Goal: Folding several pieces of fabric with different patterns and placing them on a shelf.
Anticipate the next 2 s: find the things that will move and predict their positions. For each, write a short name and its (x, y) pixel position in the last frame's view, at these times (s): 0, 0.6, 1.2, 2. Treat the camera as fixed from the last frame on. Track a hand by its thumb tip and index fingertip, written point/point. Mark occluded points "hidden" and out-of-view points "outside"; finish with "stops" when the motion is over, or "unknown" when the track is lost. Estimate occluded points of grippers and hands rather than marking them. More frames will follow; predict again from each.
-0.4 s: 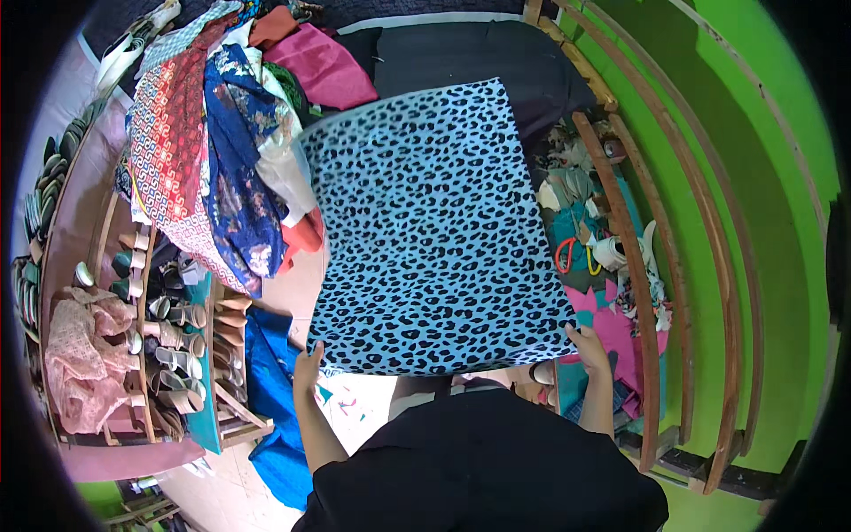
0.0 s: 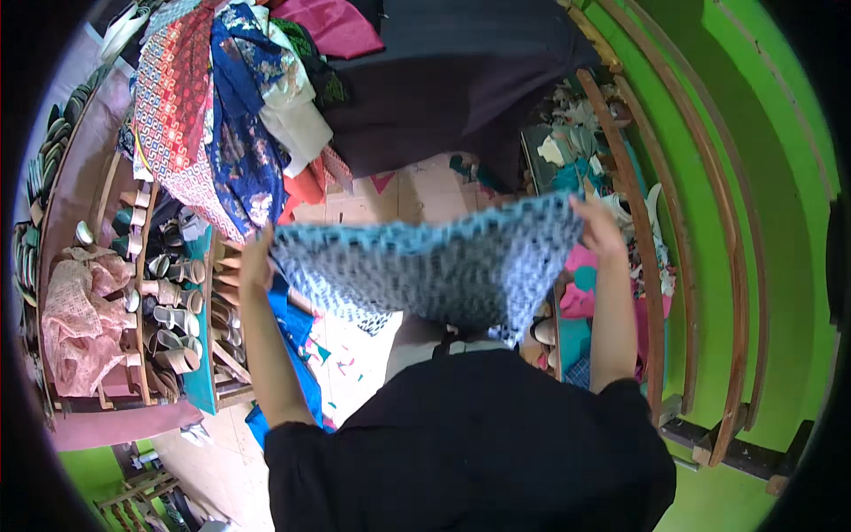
light blue leopard-print fabric: (428, 269) (413, 171) (430, 156) (427, 162)
left hand: (267, 223)/(275, 221) (264, 149)/(271, 158) (257, 118)/(221, 111) (244, 42)/(196, 52)
right hand: (572, 199)/(566, 194) (578, 127)/(575, 129) (605, 98)/(604, 93) (684, 176)/(688, 174)

